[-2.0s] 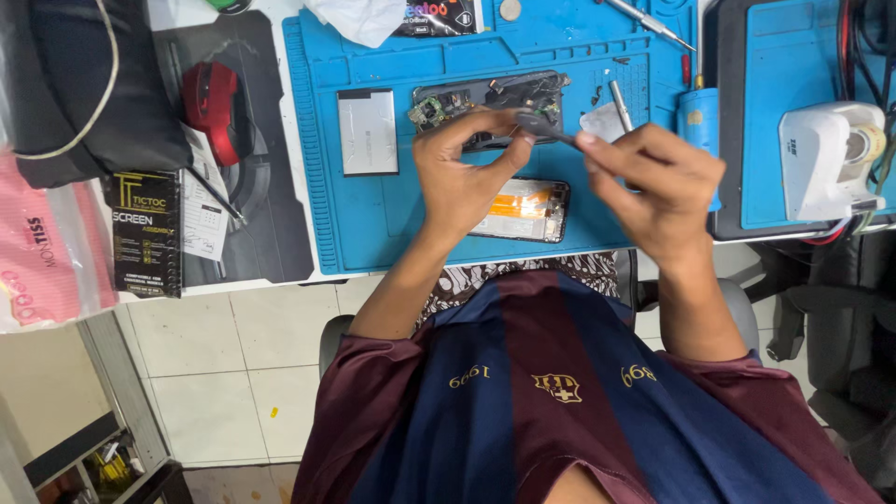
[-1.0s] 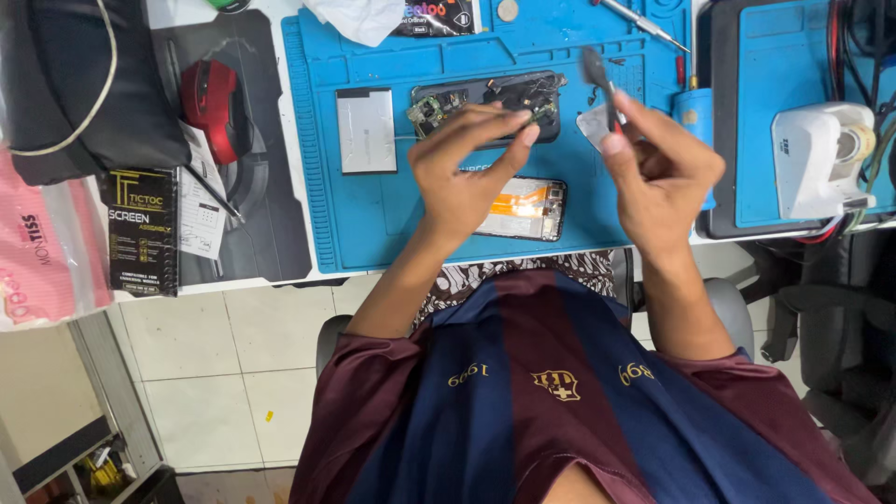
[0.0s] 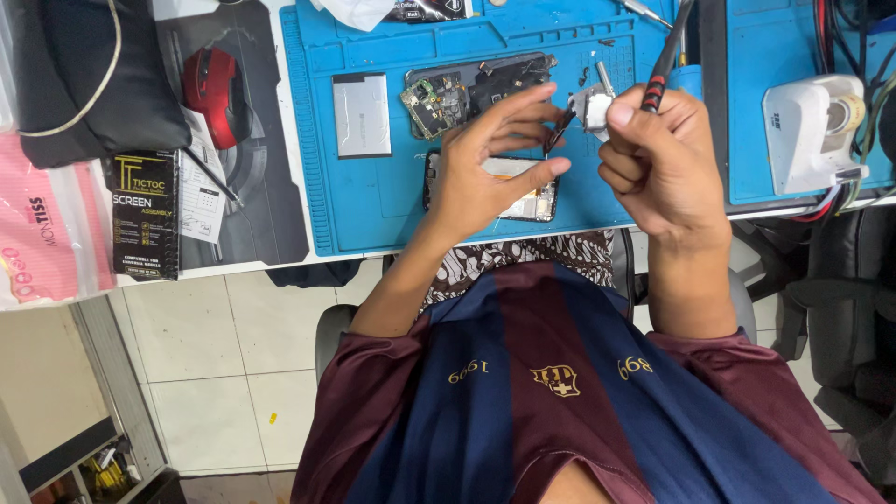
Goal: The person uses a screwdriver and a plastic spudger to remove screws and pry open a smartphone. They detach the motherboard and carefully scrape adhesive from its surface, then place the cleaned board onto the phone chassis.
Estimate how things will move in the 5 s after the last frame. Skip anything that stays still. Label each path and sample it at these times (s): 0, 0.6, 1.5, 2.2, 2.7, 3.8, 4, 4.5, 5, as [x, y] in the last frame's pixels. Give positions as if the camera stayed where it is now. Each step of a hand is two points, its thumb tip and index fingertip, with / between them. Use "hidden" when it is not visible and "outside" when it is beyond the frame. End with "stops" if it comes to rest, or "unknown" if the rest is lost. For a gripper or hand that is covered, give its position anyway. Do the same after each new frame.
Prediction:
black and red toothbrush: [654, 92] [664, 83] [672, 74] [667, 76] [656, 84] [645, 95] [649, 95] [664, 197] [651, 208]
small black sub-board with speaker and white wire: [566, 123] [552, 123] [555, 128] [553, 133] [547, 132] [542, 138] [551, 136] [549, 148] [549, 148]
left hand: [565, 165]/[550, 83] [550, 150]/[531, 92] [549, 150]/[542, 113] [556, 152]/[550, 114] [549, 145]/[557, 118] [557, 151]/[557, 112] [561, 150]/[551, 106] [537, 159]/[557, 158] [544, 164]/[557, 161]
right hand: [623, 113]/[624, 132] [639, 100]/[642, 119] [643, 90]/[651, 118] [634, 93]/[633, 112] [620, 98]/[617, 109] [606, 105]/[604, 114] [613, 102]/[609, 111] [599, 174]/[609, 165] [591, 179]/[602, 166]

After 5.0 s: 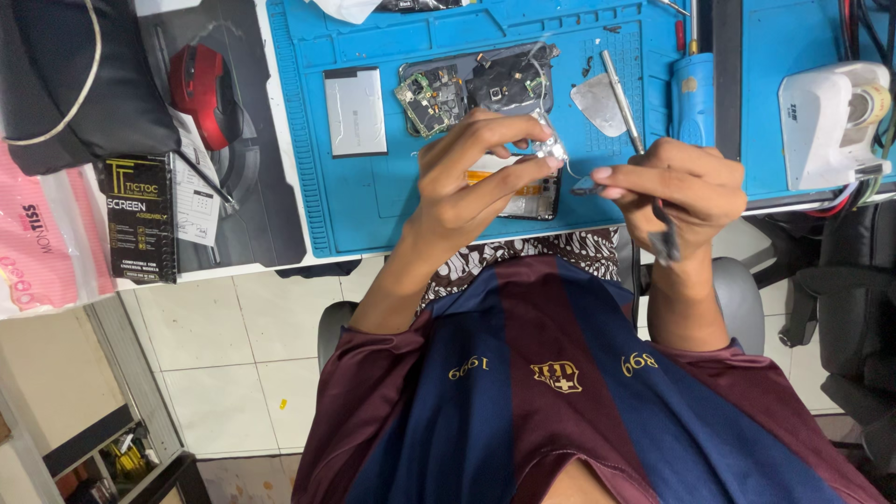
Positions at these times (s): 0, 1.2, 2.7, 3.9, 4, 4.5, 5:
black and red toothbrush: [658, 210] [646, 104] [602, 157] [614, 149] [614, 149] [631, 127] [604, 114]
small black sub-board with speaker and white wire: [549, 150] [580, 133] [537, 97] [544, 95] [544, 95] [535, 86] [543, 103]
left hand: [544, 165]/[557, 164] [576, 139]/[576, 133] [530, 108]/[536, 98] [535, 108]/[543, 98] [534, 107]/[542, 99] [519, 91]/[536, 79] [504, 89]/[525, 72]
right hand: [595, 179]/[606, 166] [606, 112]/[606, 125] [584, 150]/[585, 110] [592, 144]/[597, 103] [599, 143]/[600, 103] [602, 127]/[616, 89] [561, 125]/[571, 112]

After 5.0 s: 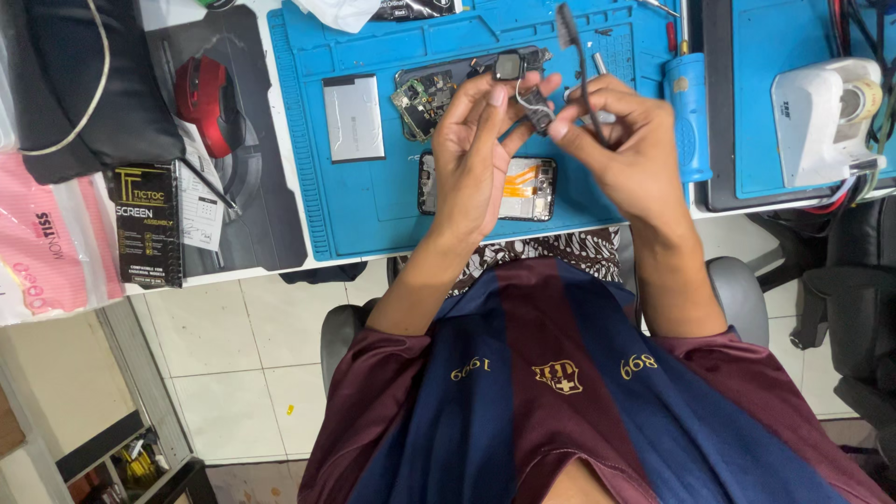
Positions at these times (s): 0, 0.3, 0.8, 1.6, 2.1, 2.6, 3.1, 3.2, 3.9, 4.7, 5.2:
black and red toothbrush: [594, 118] [598, 110] [607, 109] [616, 88] [604, 156] [627, 135] [634, 134] [630, 129] [632, 145] [632, 126] [634, 140]
small black sub-board with speaker and white wire: [533, 108] [541, 117] [551, 127] [559, 125] [543, 106] [547, 112] [554, 114] [550, 113] [535, 93] [554, 113] [555, 111]
left hand: [494, 95]/[514, 79] [519, 111]/[513, 87] [545, 142]/[526, 107] [553, 128]/[560, 118] [525, 110]/[537, 77] [535, 125]/[535, 83] [541, 127]/[545, 88] [541, 127]/[541, 86] [525, 109]/[526, 74] [543, 127]/[548, 89] [542, 128]/[547, 89]
right hand: [553, 130]/[561, 116] [568, 127]/[570, 117] [582, 132]/[584, 123] [616, 89]/[595, 100] [596, 159]/[580, 123] [614, 145]/[593, 108] [622, 142]/[606, 113] [620, 145]/[604, 117] [622, 154]/[604, 119] [619, 134]/[606, 103] [620, 147]/[608, 121]

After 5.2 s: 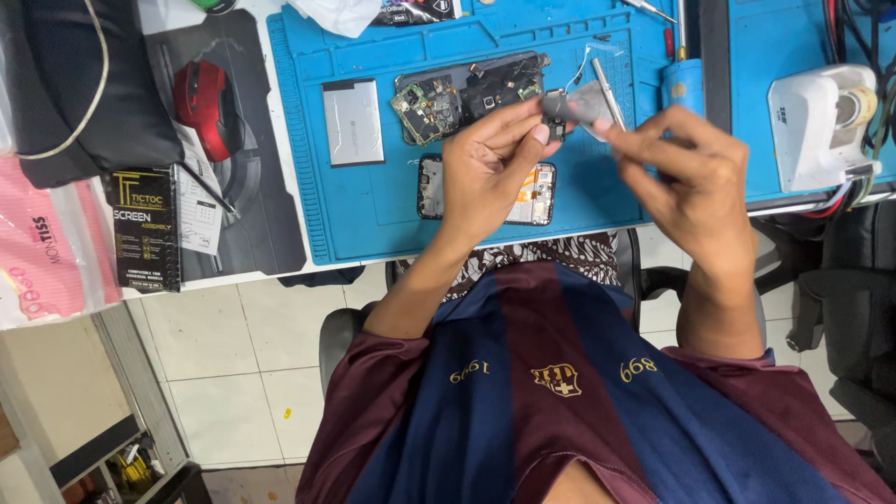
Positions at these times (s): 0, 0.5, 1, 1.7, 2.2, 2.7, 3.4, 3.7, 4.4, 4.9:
black and red toothbrush: [633, 146] [631, 150] [626, 121] [619, 93] [585, 74] [579, 79] [551, 81] [549, 81] [563, 122] [571, 128]
small black sub-board with speaker and white wire: [554, 116] [546, 106] [579, 126] [582, 108] [561, 90] [555, 82] hidden hidden [560, 80] [560, 80]
green phone motherboard: [423, 109] [423, 109] [423, 109] [438, 115] [431, 123] [423, 116] [424, 107] [427, 107] [419, 98] [406, 97]
left hand: [542, 134]/[546, 95] [534, 123]/[534, 86] [566, 139]/[571, 107] [448, 100]/[452, 80] [431, 89]/[431, 76] [432, 169]/[416, 125] [425, 145]/[389, 64] [427, 147]/[398, 63] [428, 133]/[396, 56] [418, 134]/[384, 53]
right hand: [619, 152]/[607, 127] [619, 160]/[607, 135] [597, 133]/[602, 121] [593, 96]/[593, 95] [570, 76]/[582, 77] [564, 95]/[569, 77] [539, 102]/[540, 74] [541, 105]/[540, 85] [559, 133]/[566, 126] [567, 141]/[574, 130]

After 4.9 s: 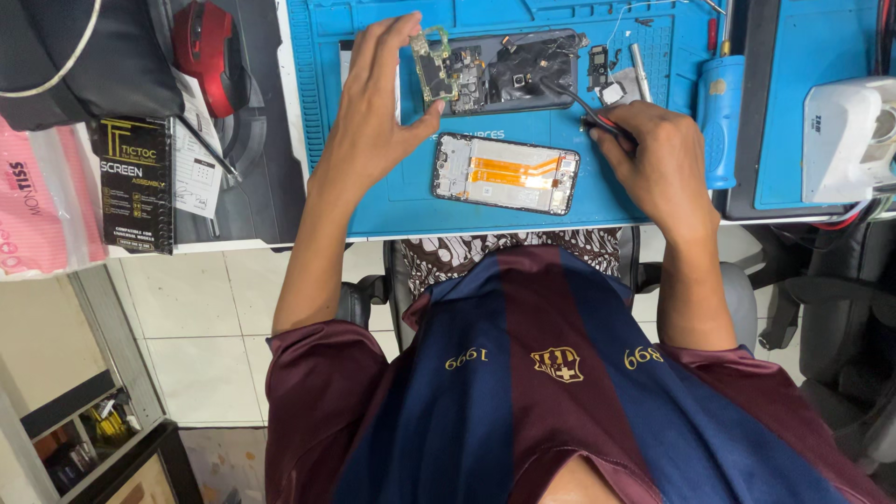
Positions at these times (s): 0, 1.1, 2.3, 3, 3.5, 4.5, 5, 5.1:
black and red toothbrush: [602, 119] [607, 92] [625, 99] [633, 69] [637, 65] [651, 48] stops
green phone motherboard: [434, 66] [462, 81] [483, 99] [382, 48] [391, 42] [483, 109] [488, 128] [488, 128]
tiny square camera module: hidden hidden hidden [592, 126] [592, 126] [546, 116] [541, 134] [534, 138]
left hand: [439, 107]/[416, 13] [456, 126]/[449, 41] [432, 117]/[496, 61] [337, 81]/[371, 13] [342, 64]/[386, 8] [430, 130]/[488, 70] [440, 165]/[494, 92] [440, 163]/[494, 85]
right hand: [595, 132]/[605, 121] [589, 95]/[595, 93] [534, 95]/[538, 84] [620, 70]/[624, 63] [578, 72]/[595, 49] [554, 117]/[560, 100] [550, 142]/[555, 116] [540, 150]/[549, 128]

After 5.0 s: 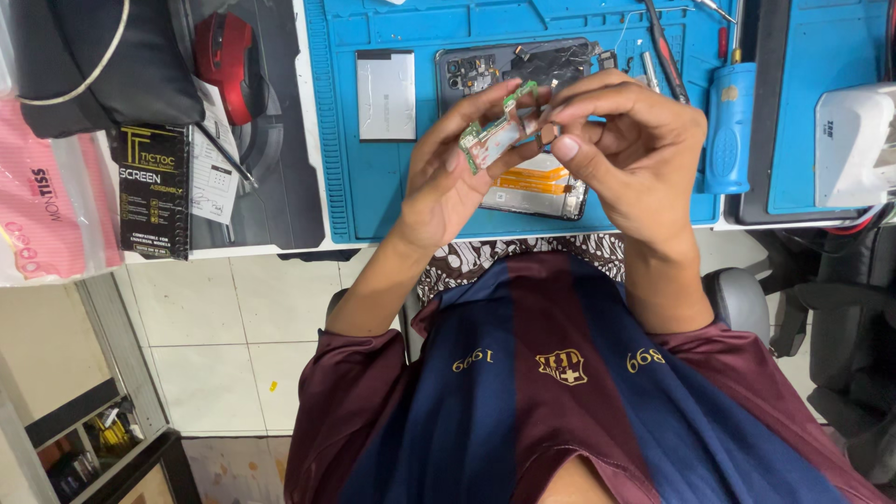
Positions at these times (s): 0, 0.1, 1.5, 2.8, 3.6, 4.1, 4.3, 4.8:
green phone motherboard: [497, 129] [497, 129] [475, 132] [500, 112] [488, 118] [486, 119] [488, 116] [493, 112]
tiny square camera module: [549, 134] [542, 138] [548, 108] hidden [504, 105] stops
left hand: [453, 163]/[503, 94] [452, 162]/[503, 87] [516, 141]/[504, 107] [506, 126]/[492, 112] [497, 122]/[478, 123] [501, 123]/[491, 114] [501, 123]/[498, 114] [500, 124]/[503, 115]
right hand: [558, 142]/[563, 117] [548, 149]/[557, 128] [561, 108]/[554, 101] [517, 104]/[525, 90] [539, 88]/[530, 83] [516, 106]/[519, 88] stops

